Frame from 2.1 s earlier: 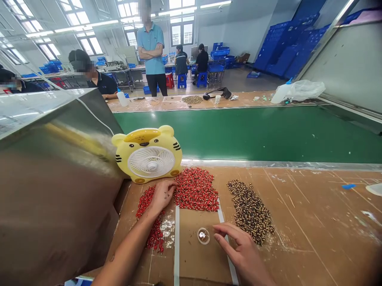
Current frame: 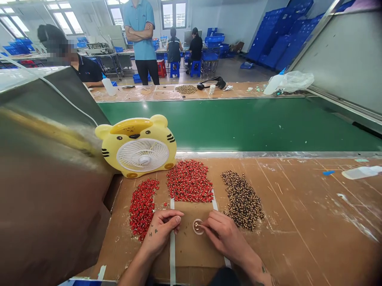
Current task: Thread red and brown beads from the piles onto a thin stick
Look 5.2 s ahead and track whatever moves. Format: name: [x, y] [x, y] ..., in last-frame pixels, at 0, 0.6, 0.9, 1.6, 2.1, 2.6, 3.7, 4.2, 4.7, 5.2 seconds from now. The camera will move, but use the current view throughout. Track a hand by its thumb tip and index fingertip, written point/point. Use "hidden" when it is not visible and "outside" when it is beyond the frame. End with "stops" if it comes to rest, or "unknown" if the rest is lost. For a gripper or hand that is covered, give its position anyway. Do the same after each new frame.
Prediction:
red bead: hidden [187, 223] [187, 224] [190, 226] [190, 226] [188, 224] [186, 224] [192, 223] [201, 226] [200, 226]
brown and gold bead: hidden hidden hidden hidden hidden hidden hidden [221, 206] [204, 225] [202, 226]
left hand: [181, 217]/[184, 217] [188, 225]/[187, 220] [187, 223]/[187, 219] [191, 228]/[191, 224] [192, 228]/[192, 224] [190, 225]/[190, 222] [187, 226]/[187, 223] [193, 223]/[193, 220] [203, 229]/[205, 226] [200, 228]/[202, 227]
right hand: [203, 225]/[206, 233] [203, 224]/[208, 233] [207, 224]/[209, 231] [204, 225]/[205, 232] [204, 227]/[204, 233] [207, 223]/[210, 231] [231, 195]/[228, 199] [223, 206]/[221, 206] [206, 228]/[205, 228] [204, 228]/[200, 228]

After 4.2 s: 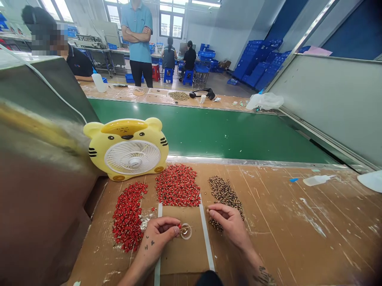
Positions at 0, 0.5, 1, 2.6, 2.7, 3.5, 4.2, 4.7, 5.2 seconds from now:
red bead: [180, 227] [190, 229] [188, 229] hidden hidden hidden hidden hidden hidden
red bead: hidden hidden hidden hidden hidden [167, 221] [177, 228] stops
brown and gold bead: [208, 210] [192, 229] [190, 230] hidden hidden hidden hidden hidden hidden
left hand: [181, 228]/[180, 224] [192, 232]/[193, 230] [188, 232]/[190, 231] [154, 211]/[159, 214] [155, 213]/[160, 219] [168, 223]/[166, 219] [178, 229]/[176, 226] stops
right hand: [209, 210]/[207, 210] [194, 232]/[194, 231] [192, 231]/[189, 232] [193, 230]/[191, 226] [191, 229]/[191, 233] [185, 229]/[186, 236] [197, 225]/[197, 234] [191, 228]/[192, 235] [192, 226]/[193, 233]

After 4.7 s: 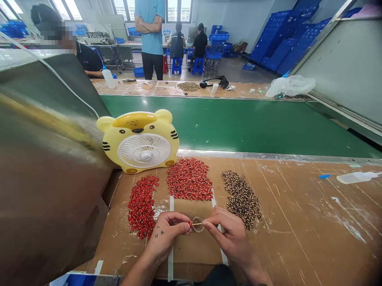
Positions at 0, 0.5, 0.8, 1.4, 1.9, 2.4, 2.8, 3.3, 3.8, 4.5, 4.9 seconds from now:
left hand: [193, 225]/[191, 223] [192, 224]/[190, 222] [190, 222]/[188, 220] [185, 223]/[184, 221] [195, 222]/[194, 221] [195, 223]/[194, 223] [193, 225]/[194, 228] [194, 223]/[197, 226] [168, 176]/[174, 175] [158, 186]/[159, 189] [160, 186]/[163, 188]
right hand: [204, 223]/[206, 229] [205, 221]/[206, 228] [203, 222]/[207, 229] [220, 188]/[217, 192] [202, 219]/[201, 220] [197, 223]/[195, 226] [196, 226]/[190, 226] [197, 225]/[192, 228] [210, 219]/[207, 216] [197, 220]/[196, 219] [199, 216]/[198, 217]

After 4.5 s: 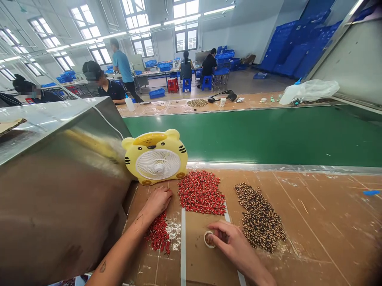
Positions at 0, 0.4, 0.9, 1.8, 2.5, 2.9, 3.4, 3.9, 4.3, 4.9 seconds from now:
red bead: hidden hidden [184, 219] [197, 234] [200, 237] [199, 237] [198, 237] [198, 237] [197, 236] [200, 237]
left hand: [170, 197]/[171, 201] [172, 198]/[175, 200] [183, 219]/[188, 220] [198, 235]/[198, 231] [200, 239]/[200, 236] [201, 239]/[200, 236] [200, 238]/[199, 235] [197, 237]/[197, 234] [195, 237]/[196, 234] [201, 237]/[202, 236]
right hand: [209, 234]/[208, 234] [211, 230]/[210, 231] [219, 240]/[222, 249] [221, 238]/[222, 248] [217, 236]/[215, 245] [216, 237]/[215, 245] [223, 236]/[224, 244] [236, 214]/[235, 218] [241, 201]/[238, 206] [240, 217]/[236, 219]

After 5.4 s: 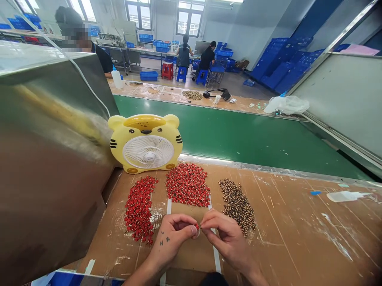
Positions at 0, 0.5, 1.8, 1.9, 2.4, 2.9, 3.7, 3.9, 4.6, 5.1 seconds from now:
red bead: [196, 227] [196, 225] [185, 197] hidden hidden hidden hidden hidden hidden hidden
left hand: [198, 228]/[198, 226] [197, 227]/[198, 226] [183, 199]/[185, 198] [173, 183]/[177, 182] [153, 176]/[159, 175] [155, 184]/[157, 187] [157, 180]/[162, 180] [160, 195]/[167, 192] [183, 213]/[183, 213] [186, 218]/[185, 215]
right hand: [204, 229]/[201, 233] [201, 228]/[196, 230] [201, 218]/[199, 208] [206, 218]/[203, 210] [211, 228]/[206, 227] [199, 227]/[197, 232] [196, 229]/[195, 236] [195, 227]/[194, 233] [198, 227]/[199, 233] [198, 224]/[200, 232]

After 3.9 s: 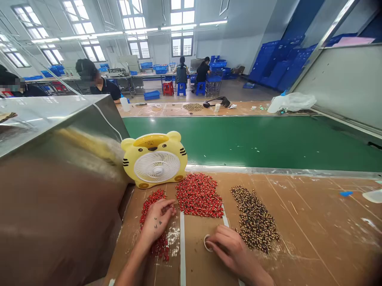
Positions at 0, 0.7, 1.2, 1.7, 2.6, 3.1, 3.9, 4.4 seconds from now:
thin wooden stick: [207, 242] [210, 243] [210, 243] [213, 240] [210, 231] [216, 236] [211, 244] [211, 244]
left hand: [171, 208]/[178, 204] [196, 225]/[196, 225] [199, 229]/[198, 227] [200, 229]/[199, 225] [202, 229]/[203, 227] [201, 229]/[201, 227] [200, 226]/[199, 225] [199, 224]/[199, 224]
right hand: [210, 240]/[211, 247] [213, 239]/[216, 247] [213, 236]/[217, 246] [218, 235]/[221, 244] [217, 228]/[216, 231] [220, 230]/[222, 237] [241, 206]/[237, 210] [240, 207]/[236, 208]

